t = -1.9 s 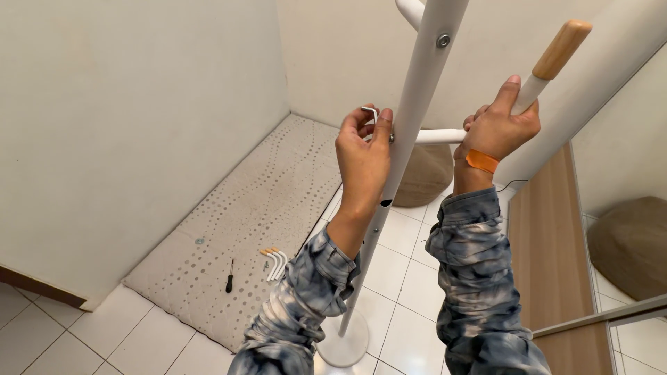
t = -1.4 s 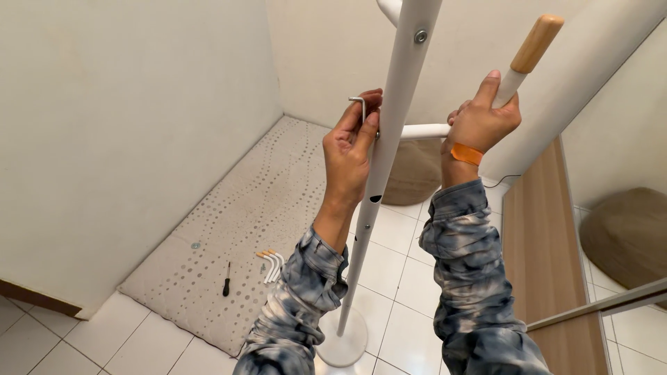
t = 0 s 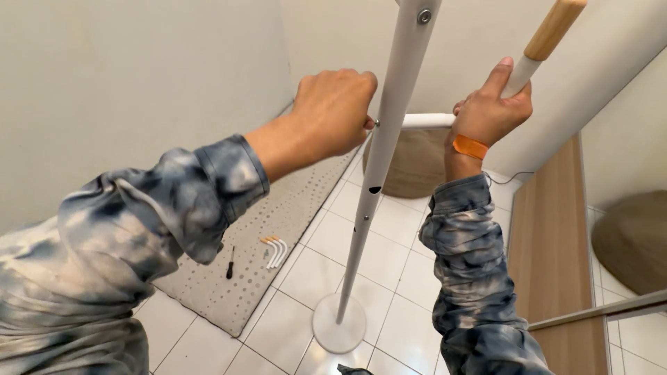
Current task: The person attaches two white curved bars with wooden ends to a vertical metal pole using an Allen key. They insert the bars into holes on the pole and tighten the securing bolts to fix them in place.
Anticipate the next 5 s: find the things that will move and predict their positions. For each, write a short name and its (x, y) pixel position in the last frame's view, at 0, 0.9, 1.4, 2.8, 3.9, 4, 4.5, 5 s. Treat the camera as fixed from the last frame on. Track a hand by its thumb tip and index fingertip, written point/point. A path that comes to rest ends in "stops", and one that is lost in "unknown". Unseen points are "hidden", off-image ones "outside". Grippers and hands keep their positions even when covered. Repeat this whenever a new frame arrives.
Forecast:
silver Allen key: hidden hidden hidden hidden (352, 150) (351, 152) (308, 245) (276, 316)
white curved bar with wooden end: (508, 87) (511, 84) (509, 85) (515, 84) (490, 97) (488, 100) (483, 106) hidden
white metal pole with round base: (372, 190) (372, 190) (372, 190) (372, 190) (366, 186) (364, 188) (352, 197) (352, 197)
left hand: (366, 122)/(357, 104) (392, 118)/(369, 148) (386, 122)/(368, 135) (385, 159)/(376, 151) (382, 158)/(374, 131) (379, 160)/(371, 135) (320, 168)/(342, 167) (266, 300)/(273, 301)
right hand: (512, 59)/(496, 79) (515, 56)/(497, 75) (511, 55)/(494, 74) (514, 57)/(499, 74) (547, 76)/(499, 83) (547, 75)/(498, 92) (519, 116)/(498, 93) (364, 331)/(360, 331)

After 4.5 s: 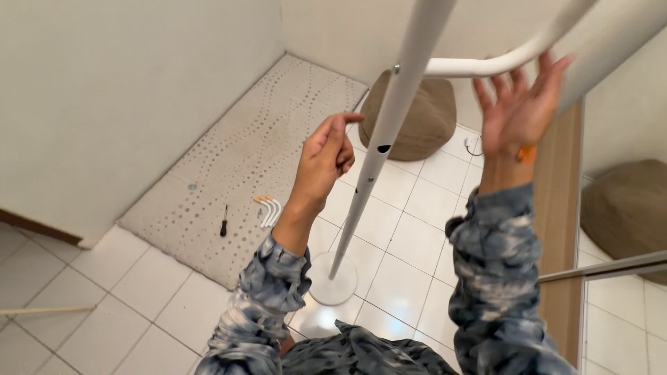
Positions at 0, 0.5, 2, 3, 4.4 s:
silver Allen key: (320, 204) (284, 272) hidden hidden hidden
white curved bar with wooden end: (279, 207) (279, 207) (279, 207) (279, 213) (344, 185)
silver bolt: hidden hidden hidden (242, 218) (264, 193)
left hand: (340, 120)/(363, 120) (274, 256)/(281, 257) (258, 224)/(257, 226) (243, 220)/(241, 221) (260, 197)/(262, 198)
right hand: (570, 67)/(542, 40) (367, 286)/(363, 286) (269, 222)/(271, 223) (271, 221)/(276, 216) (320, 198)/(324, 192)

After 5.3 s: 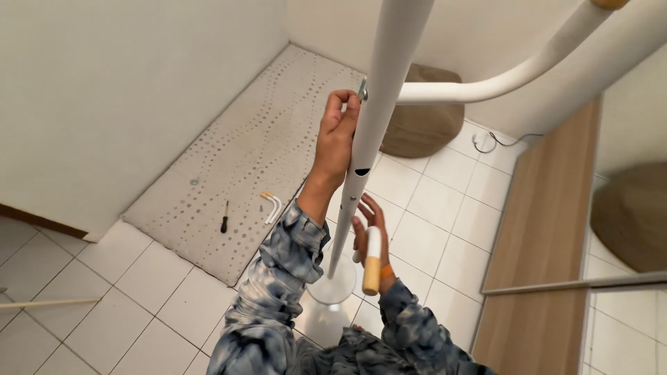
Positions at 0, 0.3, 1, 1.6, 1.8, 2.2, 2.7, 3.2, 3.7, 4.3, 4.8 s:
white curved bar with wooden end: (373, 240) (344, 224) (373, 238) (377, 225) (423, 215) (518, 154) (499, 137) (490, 136) (533, 171) (493, 149) (501, 150)
white metal pole with round base: (361, 171) (363, 166) (374, 145) (367, 176) (360, 185) (360, 185) (360, 185) (368, 184) (350, 186) (360, 185) (360, 185)
silver bolt: (362, 87) (354, 94) (336, 109) (322, 108) (290, 123) (320, 163) (326, 159) (348, 163) (368, 160) (362, 155) (358, 156)
left hand: (354, 98)/(362, 100) (360, 104)/(371, 107) (337, 126)/(339, 129) (322, 125)/(326, 124) (285, 136)/(290, 137) (311, 173)/(315, 175) (318, 169)/(321, 170) (337, 165)/(334, 158) (366, 166)/(365, 154) (364, 161)/(358, 152) (360, 162)/(355, 152)
right hand: (356, 217)/(366, 199) (335, 211)/(352, 199) (351, 216)/(345, 204) (355, 224)/(350, 208) (402, 199)/(400, 206) (511, 132)/(480, 150) (482, 121)/(451, 140) (473, 125)/(449, 142) (524, 153)/(496, 164) (482, 135)/(458, 149) (491, 136)/(460, 146)

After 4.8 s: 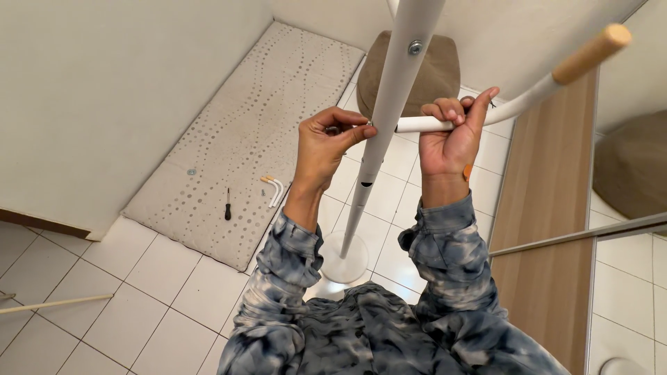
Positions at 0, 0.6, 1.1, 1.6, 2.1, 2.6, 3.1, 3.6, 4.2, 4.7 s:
left hand: (372, 130)/(366, 121) (368, 132)/(364, 114) (372, 131)/(368, 111) (368, 131)/(365, 114) (373, 127)/(372, 118) (370, 130)/(369, 115) (378, 127)/(377, 118) (373, 125)/(373, 117) (357, 119)/(356, 115) (322, 179)/(323, 171)
right hand: (502, 93)/(470, 107) (498, 94)/(468, 108) (499, 92)/(470, 107) (500, 90)/(469, 105) (501, 89)/(470, 104) (503, 89)/(472, 103) (495, 87)/(472, 98) (459, 108)/(452, 106) (463, 103)/(449, 108) (464, 107)/(453, 110)

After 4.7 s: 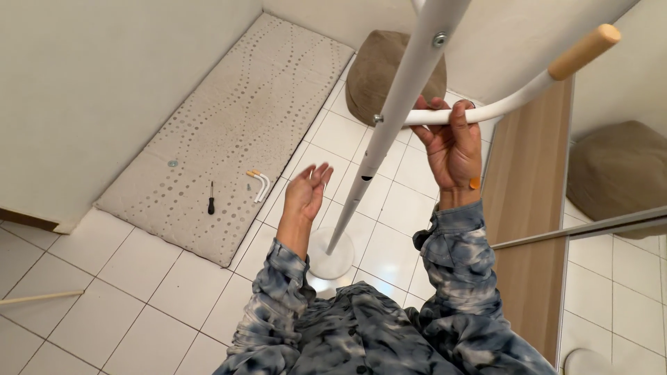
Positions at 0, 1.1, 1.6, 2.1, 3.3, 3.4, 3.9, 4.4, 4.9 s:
silver Allen key: hidden (365, 123) (363, 122) (364, 121) (339, 102) (340, 110) (342, 135) (339, 116) (341, 141)
white curved bar with wooden end: (508, 104) (505, 106) (503, 103) (506, 104) (495, 101) (496, 100) (497, 100) (496, 101) (490, 102)
silver bolt: (378, 119) (379, 120) (379, 122) (379, 119) (364, 124) stops
left hand: (316, 173)/(317, 164) (365, 125)/(378, 118) (365, 125)/(379, 119) (367, 125)/(373, 106) (348, 109)/(331, 69) (341, 92)/(337, 63) (333, 145)/(347, 123) (333, 110)/(332, 106) (335, 159)/(336, 149)
right hand: (465, 108)/(454, 110) (464, 108)/(451, 112) (465, 107)/(450, 108) (464, 106)/(452, 109) (443, 109)/(433, 110) stops

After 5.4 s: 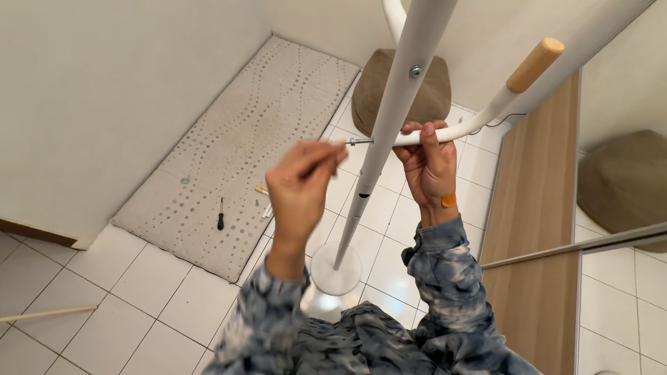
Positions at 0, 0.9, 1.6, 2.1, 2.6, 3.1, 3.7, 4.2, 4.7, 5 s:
silver Allen key: (342, 144) (338, 153) (338, 147) (345, 157) (349, 150) (348, 127) (337, 136) (349, 131) (350, 141) (353, 132)
left hand: (337, 159)/(339, 150) (327, 165)/(332, 158) (334, 147)/(335, 144) (343, 175)/(342, 169) (344, 172)/(346, 163) (340, 112)/(339, 106) (330, 129)/(329, 125) (344, 132)/(353, 106) (337, 135)/(341, 136) (348, 121)/(345, 130)

